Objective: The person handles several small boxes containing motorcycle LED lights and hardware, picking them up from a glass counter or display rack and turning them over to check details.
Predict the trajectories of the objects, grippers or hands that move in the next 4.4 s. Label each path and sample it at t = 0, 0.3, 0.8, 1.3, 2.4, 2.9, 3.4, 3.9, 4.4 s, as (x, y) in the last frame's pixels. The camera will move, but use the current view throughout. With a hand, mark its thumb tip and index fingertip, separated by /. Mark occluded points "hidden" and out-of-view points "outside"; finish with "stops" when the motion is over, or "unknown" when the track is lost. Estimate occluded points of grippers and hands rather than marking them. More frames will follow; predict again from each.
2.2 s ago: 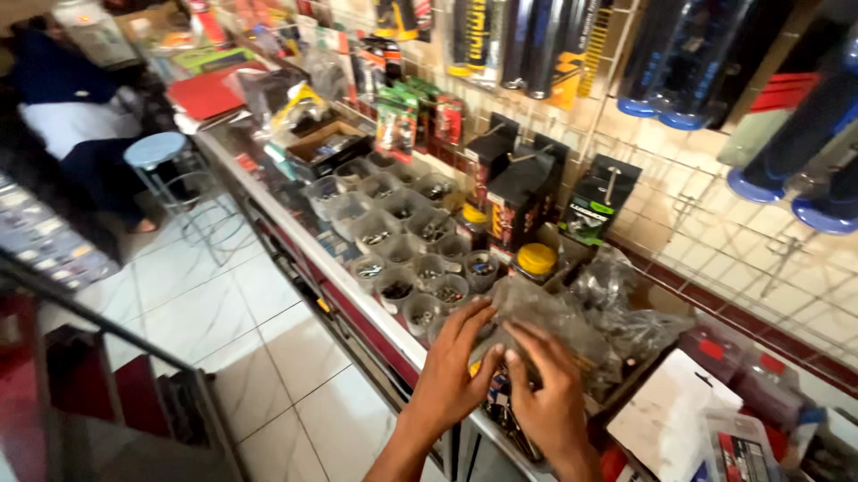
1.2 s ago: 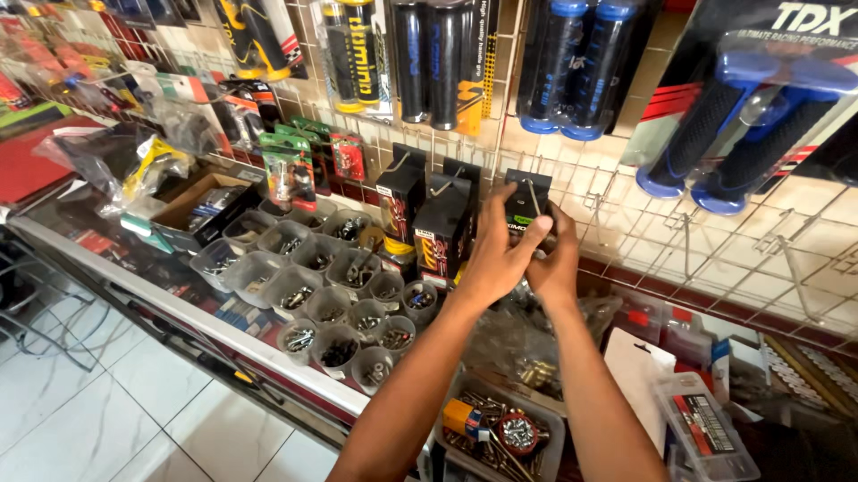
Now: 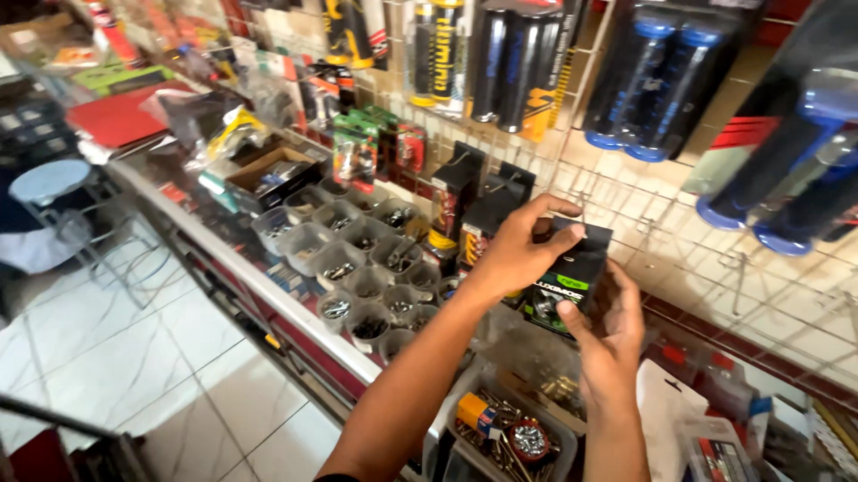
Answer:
black and green Luximos LED box: (566, 281) (535, 296) (353, 405) outside hidden hidden hidden hidden hidden
left hand: (579, 233)/(576, 217) (526, 335)/(515, 282) (370, 412)/(356, 376) outside outside outside unknown
right hand: (561, 303)/(599, 258) (534, 329)/(562, 286) (384, 424)/(395, 365) outside outside outside outside outside outside

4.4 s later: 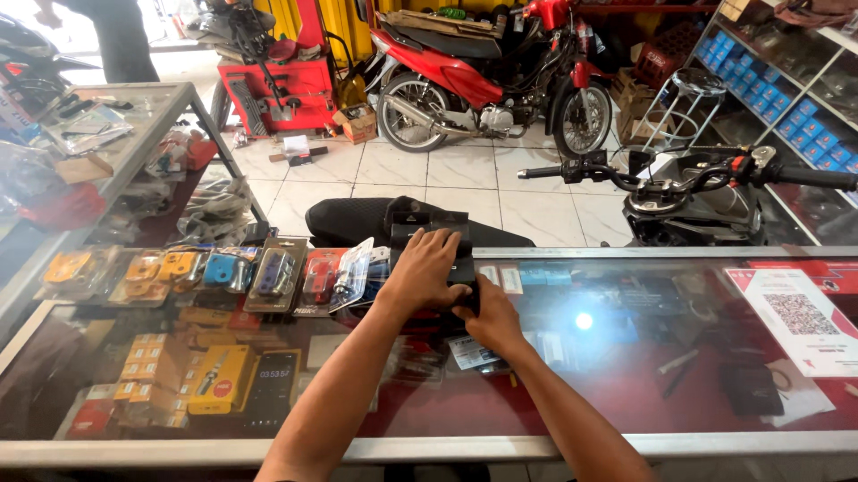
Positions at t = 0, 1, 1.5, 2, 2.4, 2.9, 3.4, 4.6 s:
black and green Luximos LED box: (463, 280) (397, 230) (359, 201) stops
left hand: (467, 293)/(453, 232) (468, 282)/(462, 229) (458, 348)/(466, 306) (483, 402)/(506, 364) outside outside unknown
right hand: (456, 310)/(467, 287) (458, 298)/(473, 260) (479, 356)/(494, 327) (504, 433)/(545, 411) outside outside outside unknown

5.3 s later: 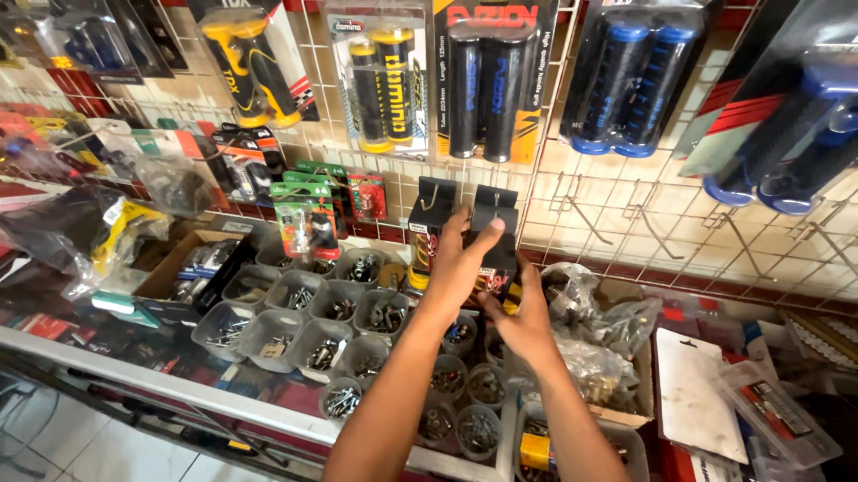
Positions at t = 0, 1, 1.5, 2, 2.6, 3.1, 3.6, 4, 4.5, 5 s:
tall black box with yellow spring picture: (493, 254) (495, 281) (476, 340) (416, 453) outside outside hidden hidden hidden hidden
left hand: (496, 222)/(469, 206) (507, 226)/(504, 217) (481, 388)/(462, 334) outside/(411, 452) outside outside unknown
right hand: (482, 294)/(513, 247) (487, 320)/(514, 268) (479, 378)/(494, 322) (443, 480)/(429, 414) outside outside unknown

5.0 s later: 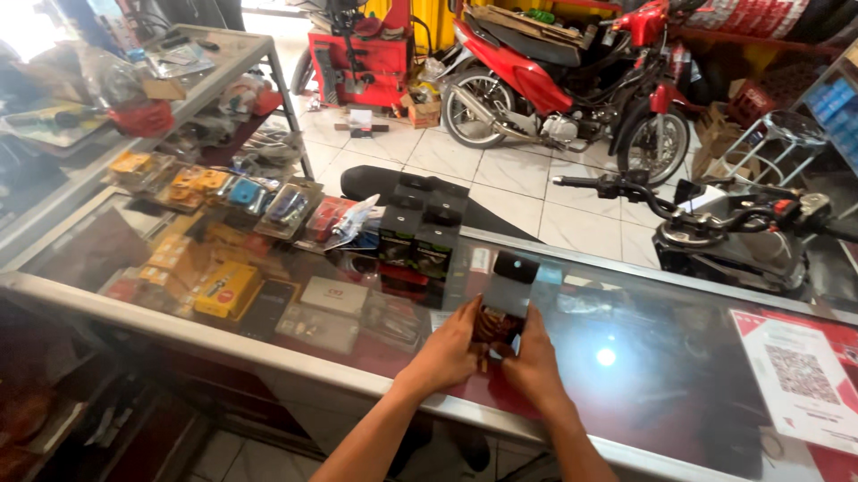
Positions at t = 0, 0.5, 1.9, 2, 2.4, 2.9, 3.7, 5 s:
tall black box with yellow spring picture: (504, 305) (501, 269) (481, 227) (480, 227) (477, 225) (477, 223) (472, 218) hidden
left hand: (482, 350)/(477, 293) (491, 338)/(478, 275) (473, 320)/(465, 277) (473, 320)/(465, 277) (473, 320)/(467, 277) (475, 319)/(470, 276) (461, 323)/(463, 281) outside
right hand: (497, 345)/(517, 299) (500, 309)/(520, 270) (477, 264)/(498, 228) (476, 264)/(496, 228) (477, 265)/(496, 226) (480, 267)/(498, 223) (481, 335)/(491, 293) outside

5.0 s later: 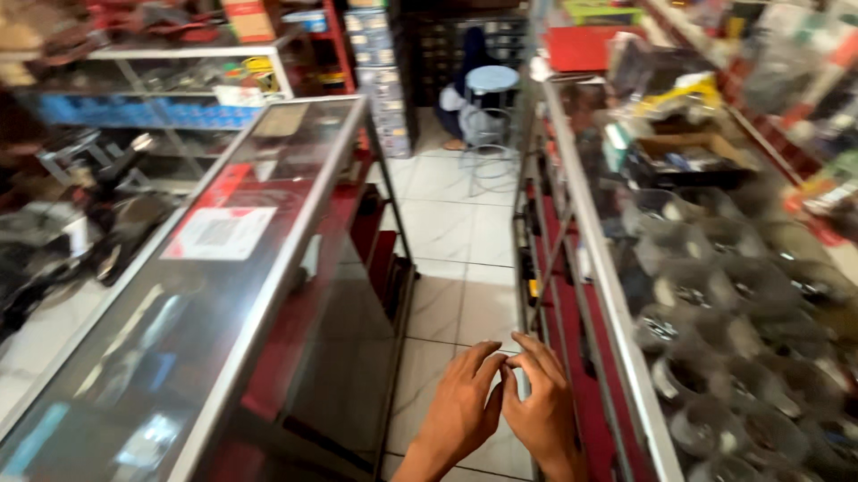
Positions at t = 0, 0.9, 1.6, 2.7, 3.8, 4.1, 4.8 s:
tall black box with yellow spring picture: hidden outside outside outside (653, 391) (539, 376) (285, 429)
left hand: (498, 388)/(501, 357) (745, 396)/(775, 381) outside outside (647, 411)/(655, 373) (543, 400)/(545, 363) (309, 449)/(299, 413)
right hand: (509, 368)/(511, 360) (779, 395)/(796, 403) outside outside (638, 436)/(683, 393) (541, 414)/(568, 365) (309, 465)/(313, 401)

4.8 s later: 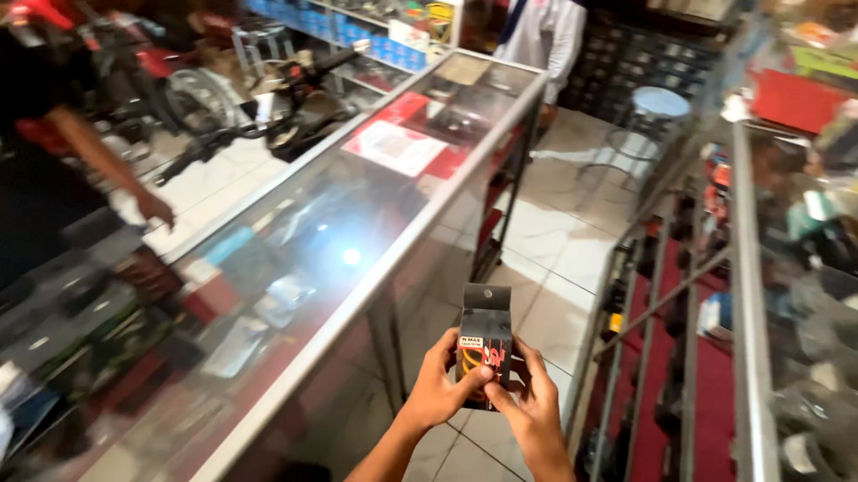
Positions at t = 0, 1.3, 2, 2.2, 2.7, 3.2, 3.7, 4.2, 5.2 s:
tall black box with yellow spring picture: (484, 345) (318, 318) (273, 287) (263, 283) (243, 292) (248, 293) (251, 289) (237, 292) (237, 292)
left hand: (492, 372)/(481, 340) (333, 342)/(282, 310) (320, 326)/(275, 312) (320, 324)/(274, 309) (314, 321)/(256, 313) (305, 321)/(248, 312) (310, 321)/(250, 313) (309, 322)/(250, 315) (309, 337)/(274, 309)
right hand: (489, 384)/(503, 336) (348, 331)/(322, 296) (301, 306)/(282, 269) (293, 304)/(275, 268) (274, 309)/(261, 280) (274, 306)/(268, 280) (274, 305)/(266, 282) (265, 312)/(276, 287) (290, 311)/(292, 300)

